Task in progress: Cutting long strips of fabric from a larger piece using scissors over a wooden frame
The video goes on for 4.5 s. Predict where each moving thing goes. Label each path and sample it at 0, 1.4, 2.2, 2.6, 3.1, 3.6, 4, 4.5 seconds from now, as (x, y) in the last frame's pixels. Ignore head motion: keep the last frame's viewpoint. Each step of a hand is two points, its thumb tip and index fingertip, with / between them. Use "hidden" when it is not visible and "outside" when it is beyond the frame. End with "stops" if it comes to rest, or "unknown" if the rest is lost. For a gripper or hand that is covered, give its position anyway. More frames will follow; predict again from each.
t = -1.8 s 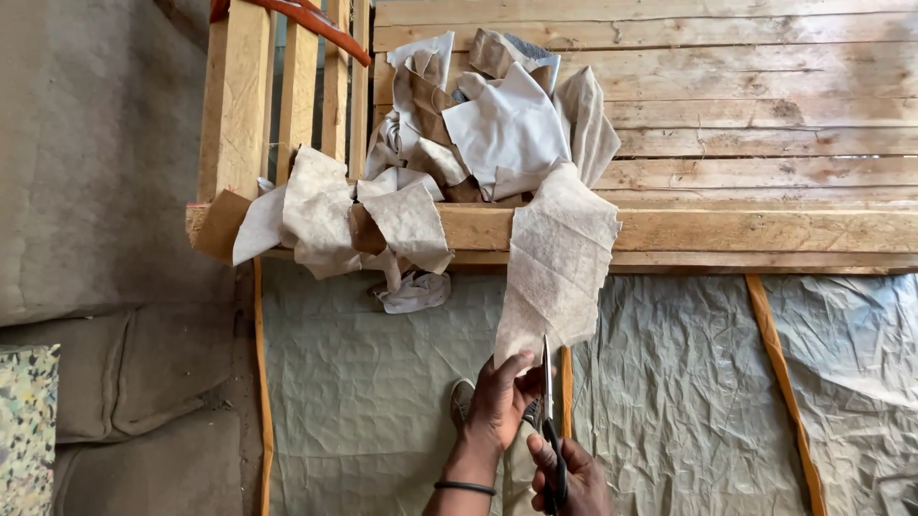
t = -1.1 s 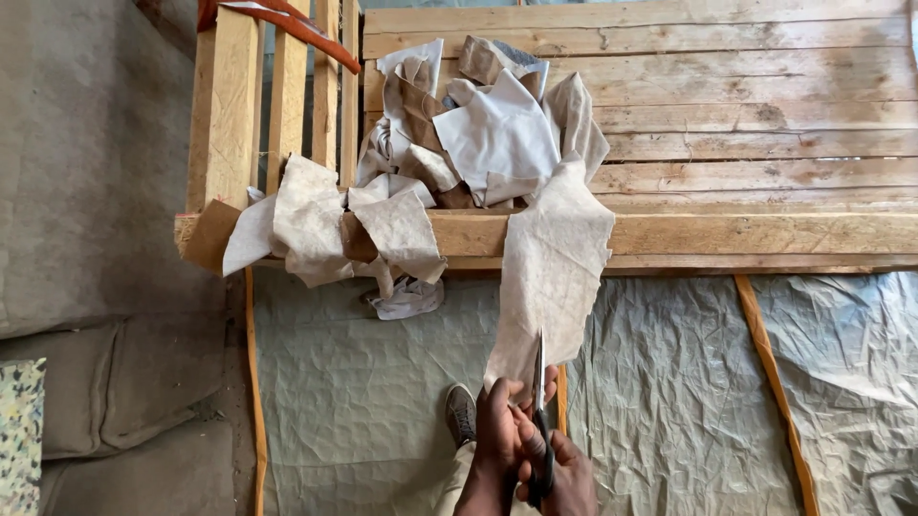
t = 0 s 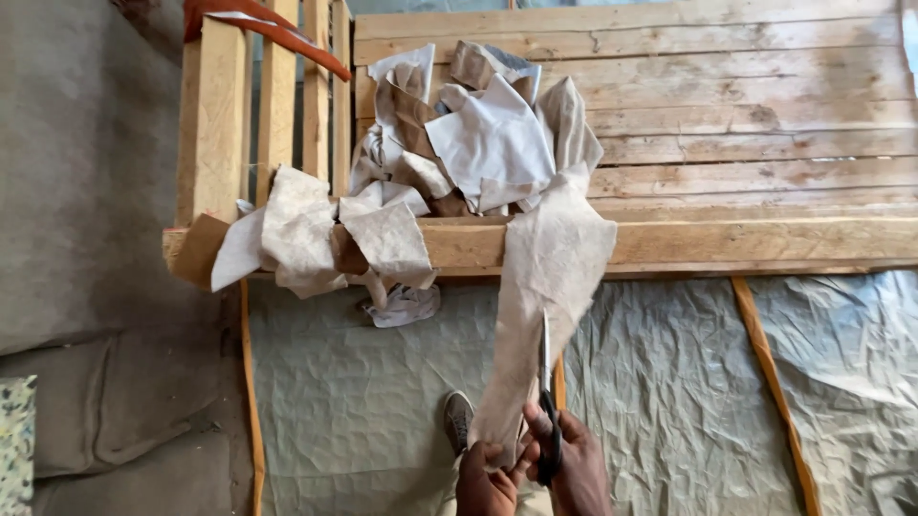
black-handled scissors: (546, 393) (563, 353) (566, 378) (570, 367) (561, 343) (563, 326) (562, 306) (556, 283)
long beige fabric piece: (548, 287) (564, 248) (574, 268) (572, 272) (548, 286) (537, 291) (529, 293) (520, 284)
left hand: (501, 444)/(506, 433) (562, 277)/(546, 271) (552, 324)/(575, 329) (541, 350)/(548, 349) (522, 390)/(527, 388) (514, 401)/(467, 381) (503, 407)/(485, 383) (486, 430)/(490, 429)
right hand: (527, 401)/(533, 432) (545, 363)/(554, 388) (548, 391)/(552, 422) (556, 383)/(551, 399) (549, 361)/(549, 376) (549, 336)/(550, 358) (560, 317)/(556, 333) (555, 289)/(550, 319)

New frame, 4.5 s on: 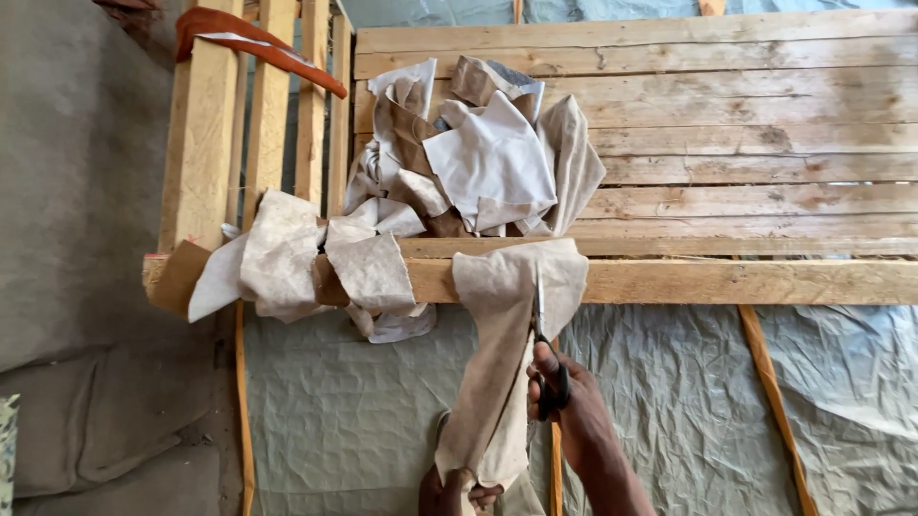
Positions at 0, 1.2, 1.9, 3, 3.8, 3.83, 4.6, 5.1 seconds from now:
black-handled scissors: (541, 338) (533, 342) (510, 332) (511, 310) (480, 289) (478, 288) (456, 262) (458, 258)
long beige fabric piece: (508, 327) (503, 288) (484, 275) (480, 254) (464, 248) (463, 247) (435, 228) (430, 213)
left hand: (466, 486)/(471, 485) (514, 299)/(506, 306) (493, 287)/(495, 286) (472, 213)/(467, 235) (453, 228)/(441, 261) (449, 226)/(448, 260) (423, 185)/(421, 210) (421, 174)/(409, 202)
right hand: (539, 347)/(534, 376) (521, 354)/(526, 377) (499, 345)/(505, 374) (495, 334)/(510, 357) (482, 299)/(479, 337) (481, 297)/(480, 336) (452, 278)/(454, 300) (455, 270)/(456, 296)

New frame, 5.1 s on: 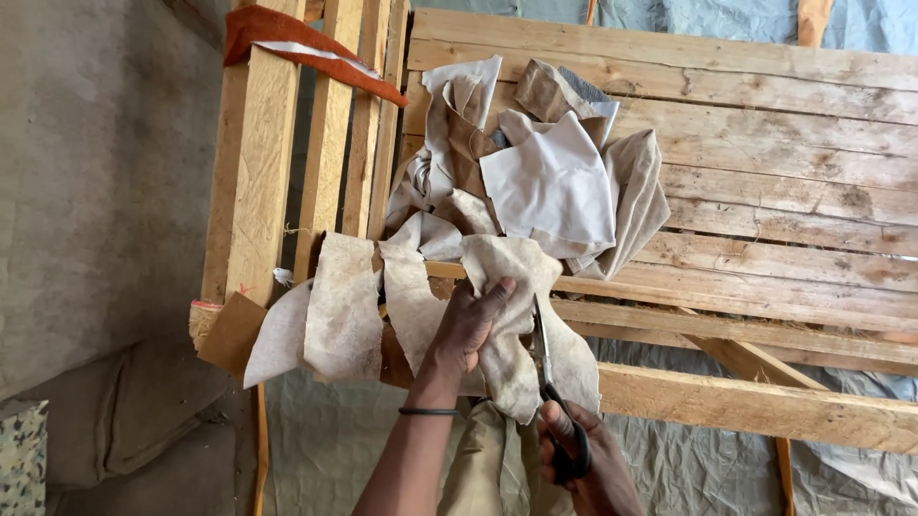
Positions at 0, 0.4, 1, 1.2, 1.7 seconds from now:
black-handled scissors: (548, 386) (557, 347) (587, 285) (591, 272) (602, 238)
long beige fabric piece: (522, 330) (524, 316) (545, 300) (557, 302) (545, 291)
left hand: (516, 284)/(497, 308) (528, 270)/(503, 298) (557, 257)/(547, 280) (565, 251)/(572, 268) (512, 238)/(528, 261)
right hand: (548, 407)/(542, 428) (558, 362)/(549, 392) (589, 301)/(589, 336) (589, 284)/(586, 319) (578, 252)/(583, 264)

